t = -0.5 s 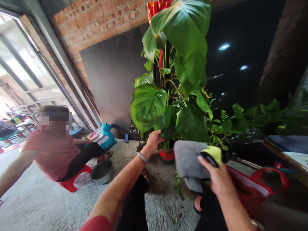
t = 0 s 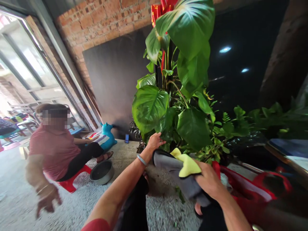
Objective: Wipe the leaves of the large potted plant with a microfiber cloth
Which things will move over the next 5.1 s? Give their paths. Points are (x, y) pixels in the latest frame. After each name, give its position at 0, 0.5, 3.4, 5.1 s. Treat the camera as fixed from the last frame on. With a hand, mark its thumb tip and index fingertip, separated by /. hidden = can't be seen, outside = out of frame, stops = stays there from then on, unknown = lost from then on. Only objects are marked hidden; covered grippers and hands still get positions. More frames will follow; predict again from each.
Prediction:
gray and yellow microfiber cloth: (182, 171) (168, 148) (169, 149) (214, 147)
left hand: (162, 132)/(160, 133) (160, 137)/(160, 138) (159, 144)/(159, 146) (185, 142)/(181, 144)
right hand: (196, 173)/(184, 163) (180, 154)/(172, 144) (179, 151)/(177, 150) (211, 154)/(211, 156)

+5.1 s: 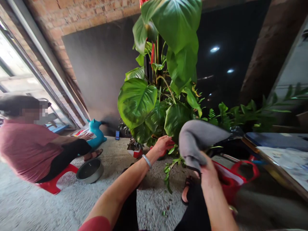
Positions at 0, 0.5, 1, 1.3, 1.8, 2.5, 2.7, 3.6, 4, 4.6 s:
gray and yellow microfiber cloth: (198, 141) (212, 135) (193, 176) (163, 157) (171, 167) (159, 174) (159, 178) (183, 122) (182, 139) (168, 131)
left hand: (173, 138)/(169, 140) (172, 138)/(167, 141) (167, 155)/(163, 154) (173, 179)/(170, 167) (172, 177)/(167, 172) (160, 174)/(158, 165) (160, 180)/(159, 174) (180, 124)/(183, 113) (180, 137)/(185, 130) (164, 132)/(167, 125)
right hand: (195, 148)/(196, 150) (202, 144)/(201, 146) (194, 177)/(199, 176) (168, 176)/(165, 162) (170, 202)/(167, 195) (183, 155)/(183, 152) (186, 142)/(186, 143) (183, 144)/(182, 143) (182, 146)/(182, 146) (184, 145)/(186, 145)

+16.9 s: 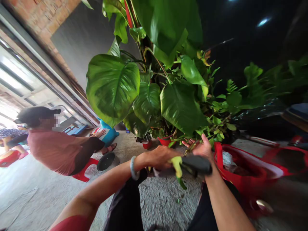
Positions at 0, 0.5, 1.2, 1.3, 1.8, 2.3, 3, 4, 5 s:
gray and yellow microfiber cloth: (185, 166) (157, 149) (156, 161) (148, 125) (145, 148) (156, 142) (170, 134) (191, 141) (191, 170)
trailing stem with small leaves: (188, 151) (172, 157) (180, 148) (173, 155) (176, 159) (180, 163) (185, 164) (185, 168) (189, 153)
left hand: (174, 164)/(182, 161) (154, 148)/(159, 140) (146, 157)/(153, 148) (139, 135)/(141, 123) (134, 148)/(141, 139) unknown
right hand: (201, 133)/(197, 134) (190, 135)/(187, 135) (185, 136)/(182, 136) (185, 136)/(182, 135) (187, 137)/(183, 136) (190, 140)/(187, 138) (197, 140)/(193, 139) stops

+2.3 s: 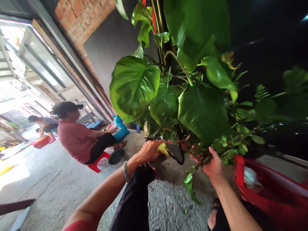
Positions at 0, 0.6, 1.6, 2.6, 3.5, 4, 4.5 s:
gray and yellow microfiber cloth: (170, 144) (186, 138) (212, 149) (209, 180) (213, 127) (203, 138) (215, 141)
trailing stem with small leaves: (193, 171) (199, 173) (199, 177) (205, 162) (198, 172) stops
right hand: (207, 147)/(203, 145) (216, 149)/(210, 147) (218, 147)/(213, 149) (217, 148)/(212, 149) (217, 146)/(211, 150) (214, 146)/(209, 148) (210, 148)/(209, 150)

